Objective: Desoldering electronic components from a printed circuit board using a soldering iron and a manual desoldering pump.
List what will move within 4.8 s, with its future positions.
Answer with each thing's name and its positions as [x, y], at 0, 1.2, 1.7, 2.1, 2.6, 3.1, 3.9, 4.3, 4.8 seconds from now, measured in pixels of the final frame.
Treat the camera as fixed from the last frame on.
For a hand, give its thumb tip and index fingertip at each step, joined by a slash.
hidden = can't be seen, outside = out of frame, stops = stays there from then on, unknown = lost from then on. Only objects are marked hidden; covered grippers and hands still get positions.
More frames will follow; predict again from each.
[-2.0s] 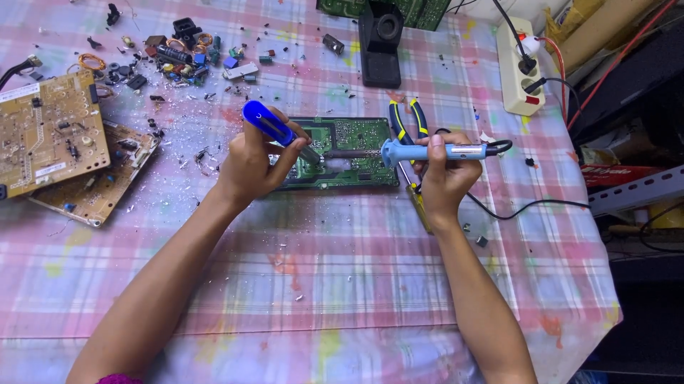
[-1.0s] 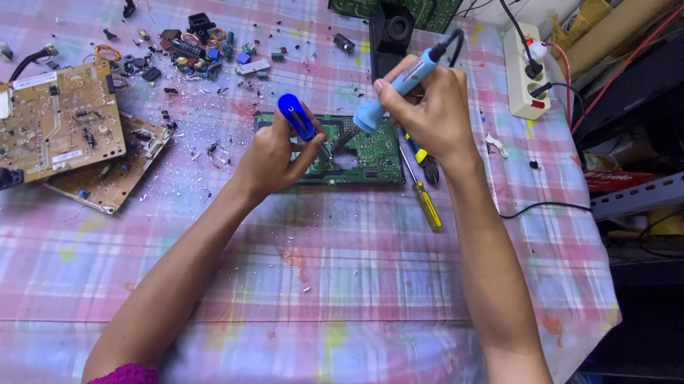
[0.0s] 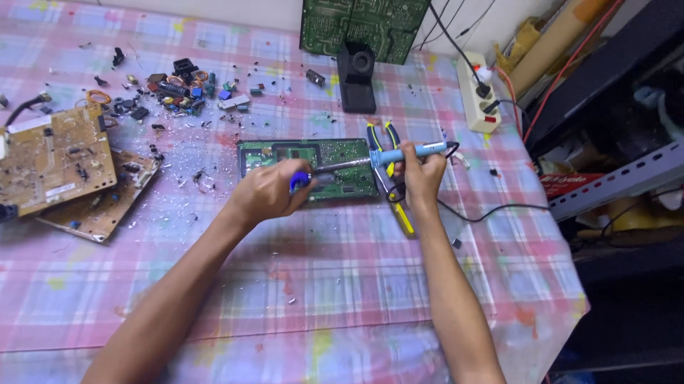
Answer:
light blue soldering iron: [393, 156] [416, 146] [411, 148] [414, 151] stops
blue and silver desoldering pump: [300, 180] [290, 168] [283, 161] [282, 159] [290, 176] [290, 172] stops
left hand: [312, 183]/[306, 166] [307, 175]/[296, 159] [299, 169]/[285, 153] [297, 166]/[285, 150] [307, 180]/[296, 163] stops
right hand: [402, 142]/[400, 153] [427, 136]/[424, 142] [421, 137]/[418, 145] [427, 138]/[421, 148] [434, 137]/[423, 148] stops

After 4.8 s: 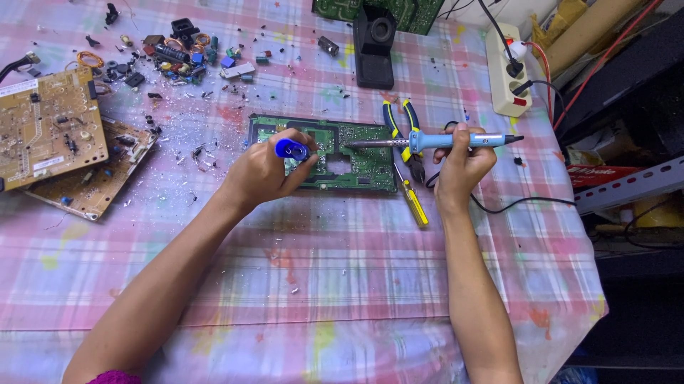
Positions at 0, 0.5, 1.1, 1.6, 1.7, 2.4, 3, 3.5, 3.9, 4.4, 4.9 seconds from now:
blue and silver desoldering pump: [297, 150] [298, 151] [298, 149] [295, 148] [295, 147] [288, 127] stops
left hand: [314, 158]/[302, 139] [314, 158]/[302, 140] [315, 158]/[303, 139] [314, 156]/[300, 137] [313, 154]/[299, 136] [299, 131]/[283, 116] stops

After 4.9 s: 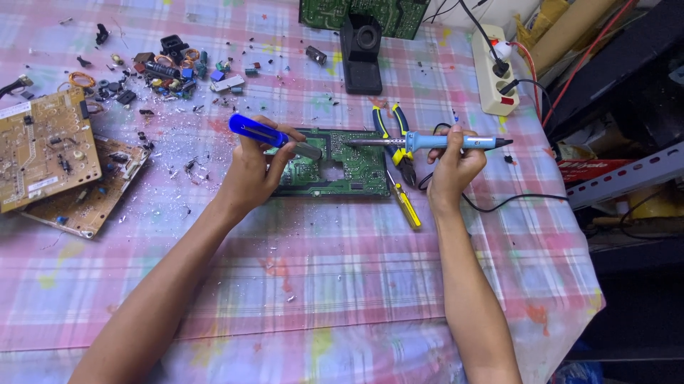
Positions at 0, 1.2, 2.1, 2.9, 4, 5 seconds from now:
blue and silver desoldering pump: [279, 139] [279, 140] [265, 127] [304, 211] stops
left hand: [292, 144]/[276, 129] [293, 145]/[278, 128] [272, 128]/[255, 114] [236, 88]/[218, 74] [196, 128]/[180, 123] [206, 148]/[193, 140]

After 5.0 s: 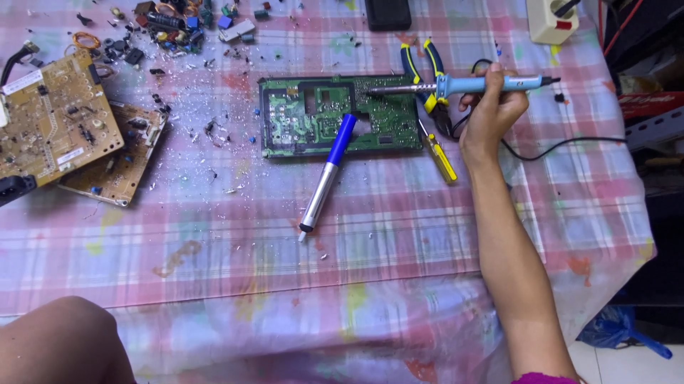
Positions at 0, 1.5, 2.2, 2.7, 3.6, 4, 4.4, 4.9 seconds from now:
light blue soldering iron: [461, 85] [460, 91] [459, 91] [469, 95] [468, 97] [464, 98] [462, 100] [469, 96]
blue and silver desoldering pump: [329, 172] [331, 100] [304, 78] [317, 98] [313, 106] [314, 107] [313, 106] [307, 105]
left hand: [222, 112]/[207, 104] [339, 115]/[329, 88] [312, 83]/[305, 65] [327, 109]/[321, 87] [327, 115]/[319, 96] [326, 115]/[318, 97] [324, 114]/[316, 95] [318, 111]/[312, 94]
right hand: [496, 65]/[481, 78] [492, 72]/[478, 85] [485, 73]/[471, 84] [504, 76]/[490, 86] [505, 76]/[487, 87] [500, 77]/[485, 89] [495, 79]/[482, 90] [501, 75]/[485, 88]

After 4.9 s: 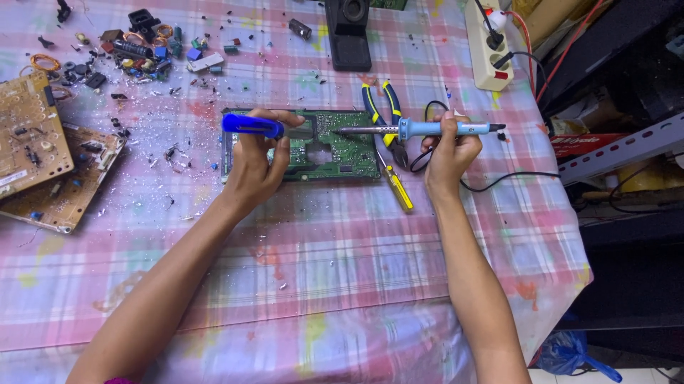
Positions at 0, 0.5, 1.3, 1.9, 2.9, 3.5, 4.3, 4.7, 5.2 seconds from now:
light blue soldering iron: [423, 128] [420, 130] [418, 130] [429, 128] [442, 137] [403, 139] [401, 135] stops
green circuit board with cutouts: [301, 144] [301, 144] [301, 144] [301, 144] [295, 145] [286, 147] stops
left hand: [283, 135]/[276, 119] [289, 136]/[281, 118] [299, 143]/[292, 128] [300, 139]/[293, 124] [297, 142]/[292, 126] [291, 137]/[284, 122] [283, 135]/[278, 119] [282, 137]/[275, 121] [282, 135]/[272, 120]
right hand: [450, 110]/[437, 121] [445, 112]/[434, 122] [445, 114]/[435, 123] [458, 113]/[446, 123] [467, 120]/[453, 131] [425, 124]/[414, 132] [423, 116]/[412, 127] stops

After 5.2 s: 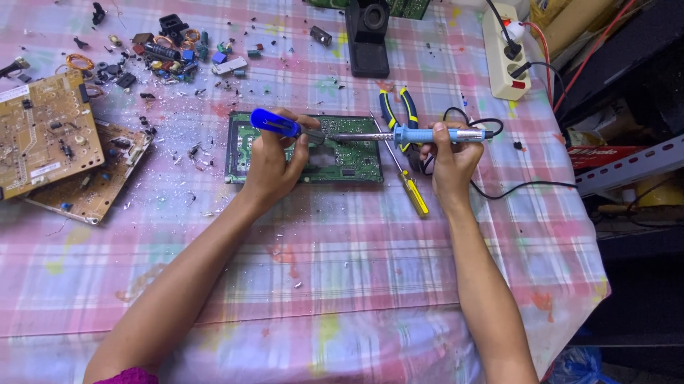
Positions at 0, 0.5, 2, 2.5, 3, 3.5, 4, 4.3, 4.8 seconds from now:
light blue soldering iron: [418, 135] [423, 134] [424, 136] [420, 137] [422, 135] [434, 134] [425, 136] [427, 135] [422, 138]
right hand: [437, 122]/[432, 129] [448, 120]/[441, 128] [450, 120]/[442, 129] [440, 123]/[434, 127] [446, 118]/[438, 127] [462, 119]/[451, 127] [451, 120]/[441, 129] [453, 119]/[443, 129] [446, 122]/[438, 130]

